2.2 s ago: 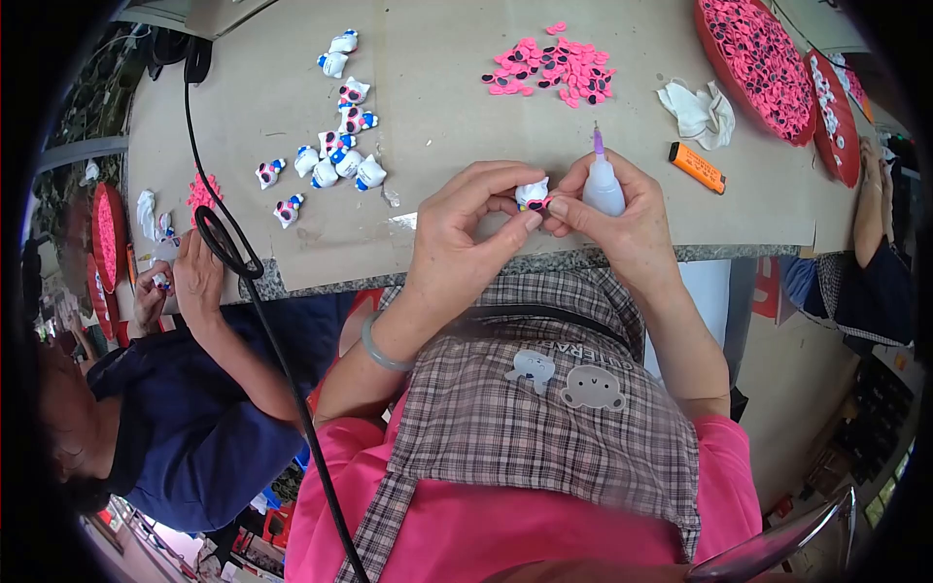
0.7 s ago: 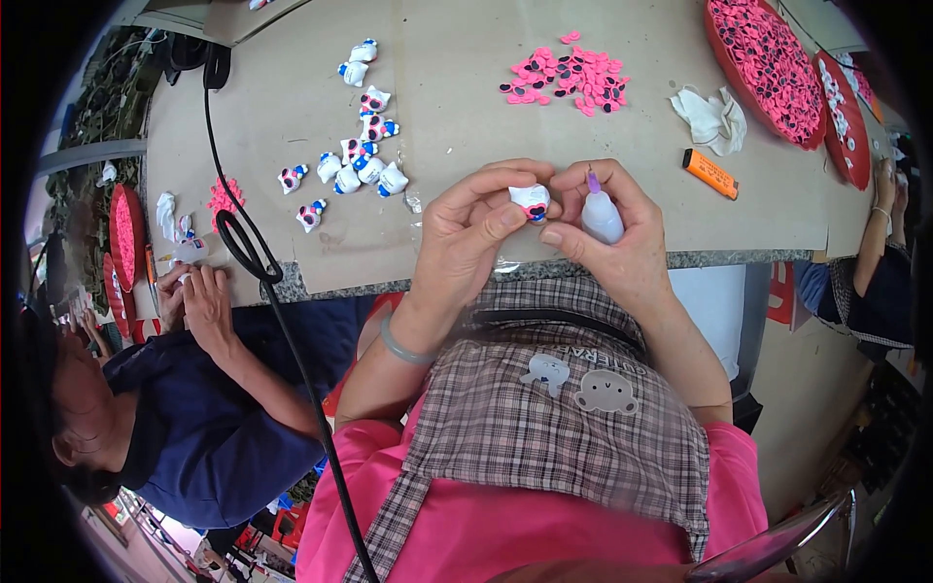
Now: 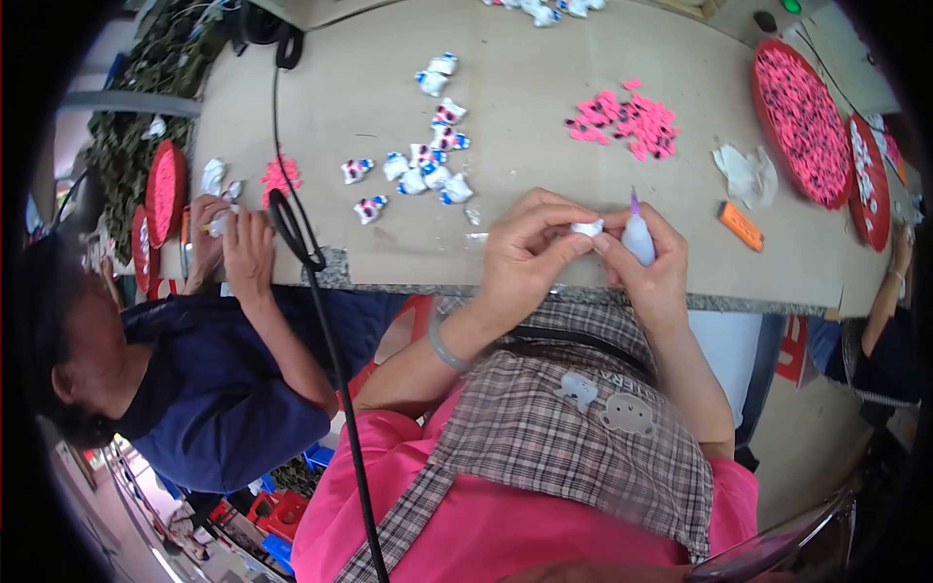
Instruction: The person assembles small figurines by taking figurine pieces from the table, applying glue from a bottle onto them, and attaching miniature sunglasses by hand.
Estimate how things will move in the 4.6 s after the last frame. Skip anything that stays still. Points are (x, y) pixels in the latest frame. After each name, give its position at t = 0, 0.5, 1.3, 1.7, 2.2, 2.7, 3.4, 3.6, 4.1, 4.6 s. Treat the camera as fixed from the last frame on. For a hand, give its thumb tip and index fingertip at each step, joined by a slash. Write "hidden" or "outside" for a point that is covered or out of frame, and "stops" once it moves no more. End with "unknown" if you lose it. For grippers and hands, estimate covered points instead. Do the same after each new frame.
glue bottle with purple nozzle: (637, 238) (654, 222) (652, 227) (660, 228) (676, 218) (693, 238) (680, 247) stops
white and blue cat figurine: (588, 229) (380, 139) (393, 142) stops
white and blue cat figurine: hidden hidden hidden (567, 79) (587, 201) (589, 217) stops
left hand: (585, 241)/(591, 218) (391, 144)/(382, 120) (539, 32)/(543, 15) (560, 78)/(563, 70) (584, 219)/(590, 183) (586, 233)/(591, 189) unknown
right hand: (596, 237)/(603, 230) (617, 224)/(613, 200) (616, 233)/(613, 211) (628, 233)/(629, 202) (660, 221)/(670, 189) (716, 237)/(716, 190) (686, 252)/(705, 204) (683, 250)/(701, 204) (667, 249)/(695, 210) (663, 250)/(691, 209)

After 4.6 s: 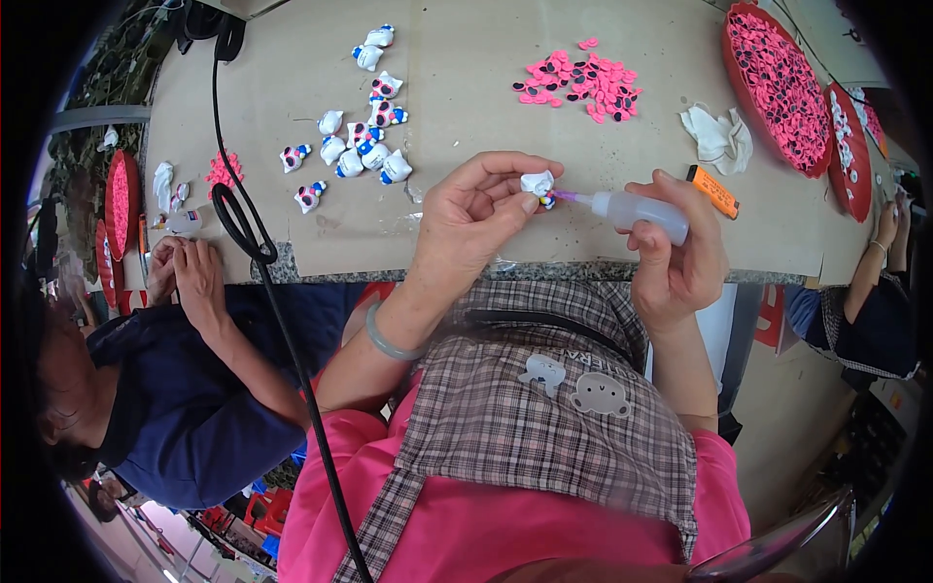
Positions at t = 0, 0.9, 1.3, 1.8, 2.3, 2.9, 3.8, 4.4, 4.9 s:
glue bottle with purple nozzle: (640, 213) (649, 206) (646, 206) (643, 207) (678, 171) (627, 126) (653, 136) (627, 202) (616, 207)
white and blue cat figurine: (539, 188) (544, 189) (537, 188) (537, 181) (537, 183) (527, 189) (530, 186) (551, 193) (556, 201)
miniature pink sunglasses: hidden hidden hidden hidden hidden (595, 111) (605, 132) (563, 208) (561, 210)
left hand: (533, 196)/(544, 162) (533, 196)/(548, 158) (527, 195)/(542, 157) (525, 188)/(543, 150) (526, 189)/(544, 155) (517, 196)/(533, 161) (521, 194)/(538, 160) (544, 206)/(553, 168) (552, 216)/(561, 178)
right hand: (628, 220)/(659, 174) (663, 211)/(674, 162) unknown

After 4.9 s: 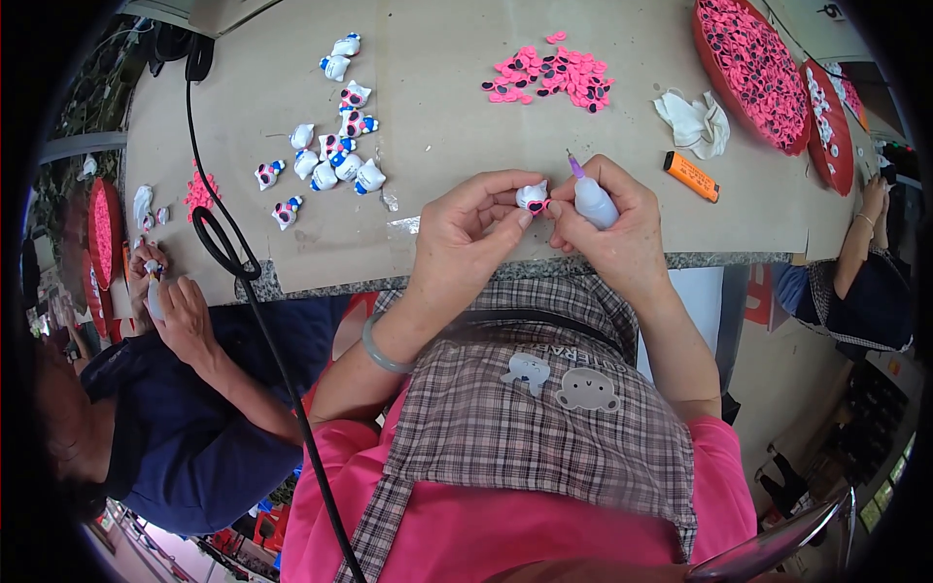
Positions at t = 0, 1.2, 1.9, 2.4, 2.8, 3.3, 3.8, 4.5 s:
white and blue cat figurine: (532, 198) (514, 208) (512, 199) (498, 182) (486, 178) (482, 177) (312, 133) (216, 149)
miniature pink sunglasses: (538, 207) (520, 218) (516, 211) (495, 187) (481, 187) (474, 186) hidden hidden
left hand: (529, 214)/(535, 175) (510, 221)/(515, 187) (510, 220)/(514, 184) (485, 189)/(502, 156) (487, 192)/(496, 156) (486, 189)/(494, 156) (332, 147)/(316, 116) outside
right hand: (552, 205)/(563, 203) (534, 212)/(557, 207) (531, 206)/(556, 203) (544, 204)/(563, 197) (556, 195)/(565, 193) (552, 193)/(560, 192) (560, 195)/(569, 191) (544, 204)/(556, 203)

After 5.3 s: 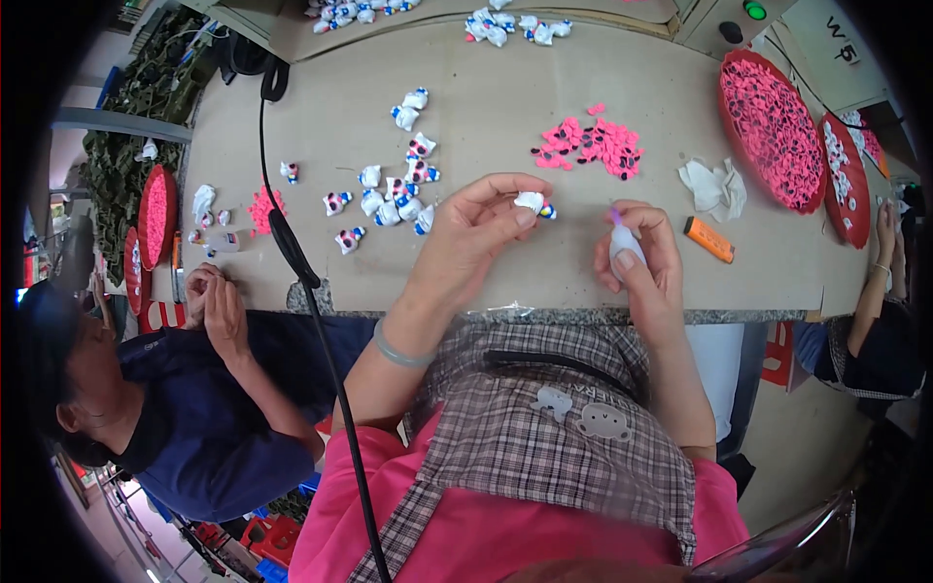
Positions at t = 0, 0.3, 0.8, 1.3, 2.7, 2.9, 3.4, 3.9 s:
glue bottle with purple nozzle: (625, 245) (646, 249) (646, 266) (639, 266) (644, 256) (645, 258) (644, 258) (643, 265)
white and blue cat figurine: (535, 206) (546, 245) (549, 247) (551, 247) stops
left hand: (526, 208)/(537, 186) (535, 246)/(552, 215) (541, 251)/(560, 219) (544, 250)/(560, 219) (547, 252)/(558, 218) (540, 247)/(558, 217) stops
right hand: (617, 257)/(621, 228) (634, 253)/(651, 213) (651, 268)/(667, 216) (641, 269)/(658, 218) (653, 258)/(667, 212) (655, 261)/(669, 216) (649, 261)/(668, 218) (643, 269)/(665, 225)

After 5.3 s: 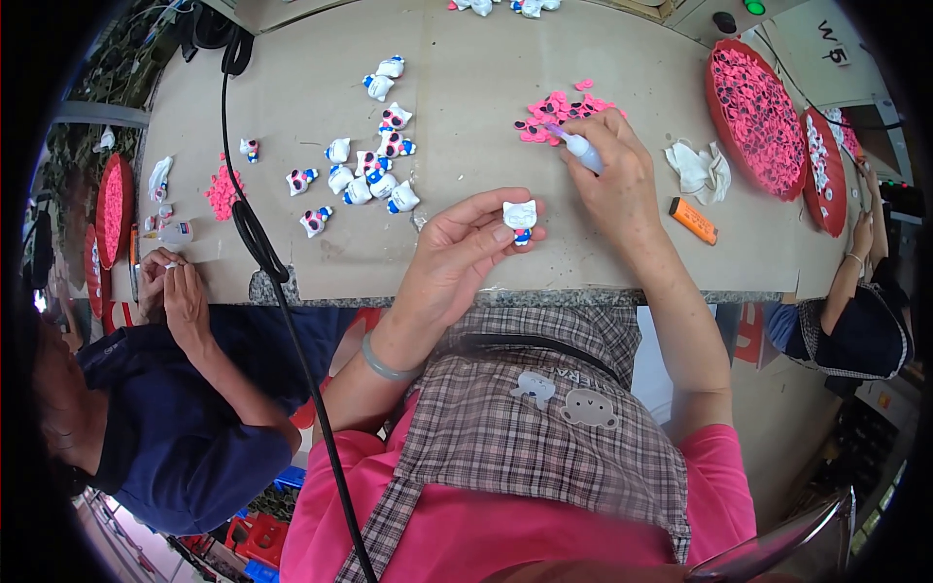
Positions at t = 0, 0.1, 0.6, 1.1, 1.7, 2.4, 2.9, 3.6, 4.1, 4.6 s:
glue bottle with purple nozzle: (580, 149) (573, 148) (558, 143) (622, 171) (628, 231) (607, 234) (603, 243) (601, 227) (614, 234) (587, 232)
white and blue cat figurine: (520, 220) (520, 220) (523, 219) (532, 221) (543, 224) (549, 237) (546, 234) (535, 232) (539, 232) (535, 221)
miniature pink sunglasses: hidden hidden hidden (579, 169) (569, 237) (550, 245) (544, 242) (537, 241) (538, 236) (535, 231)
right hand: (576, 148)/(572, 129) (568, 148)/(566, 132) (564, 146)/(551, 128) (583, 176)/(574, 164) (585, 240)/(579, 223) (564, 244)/(580, 235) (554, 244)/(576, 232) (550, 236)/(573, 218) (573, 233)/(578, 216) (543, 228)/(553, 213)

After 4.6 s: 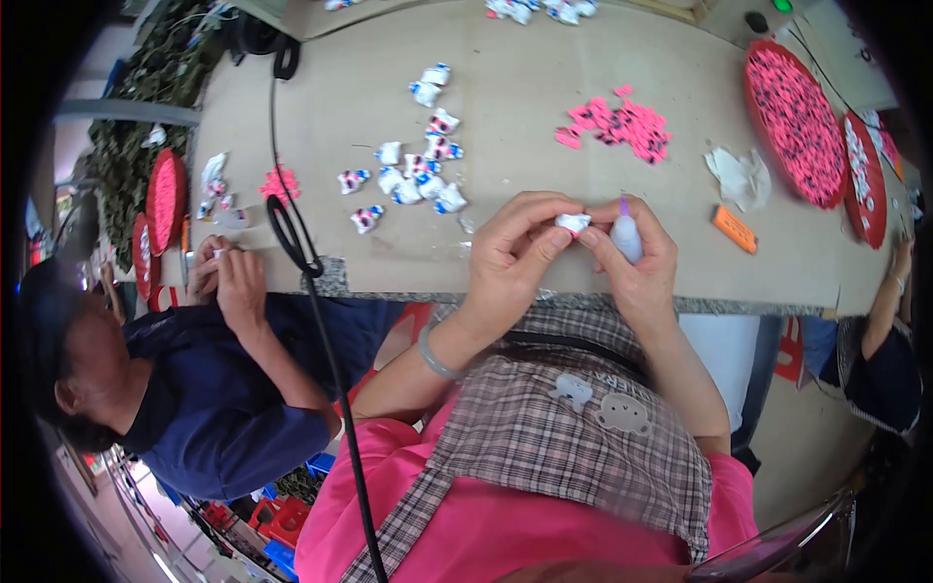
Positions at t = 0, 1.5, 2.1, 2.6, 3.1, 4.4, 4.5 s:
glue bottle with purple nozzle: (625, 236) (651, 227) (679, 232) (670, 245) (662, 246) (670, 243) (670, 243)
white and blue cat figurine: (574, 224) (407, 127) stops
white and blue cat figurine: hidden (563, 123) (570, 223) (573, 223) (573, 221) (579, 225) (580, 225)
left hand: (558, 226)/(565, 201) (557, 121)/(562, 104) (570, 239)/(575, 199) (570, 241)/(576, 198) (571, 238)/(577, 197) stops
right hand: (583, 232)/(593, 217) (646, 221)/(649, 197) (666, 231)/(693, 186) (670, 251)/(696, 199) (647, 250)/(678, 205) (675, 246)/(697, 198) (673, 247)/(695, 199)

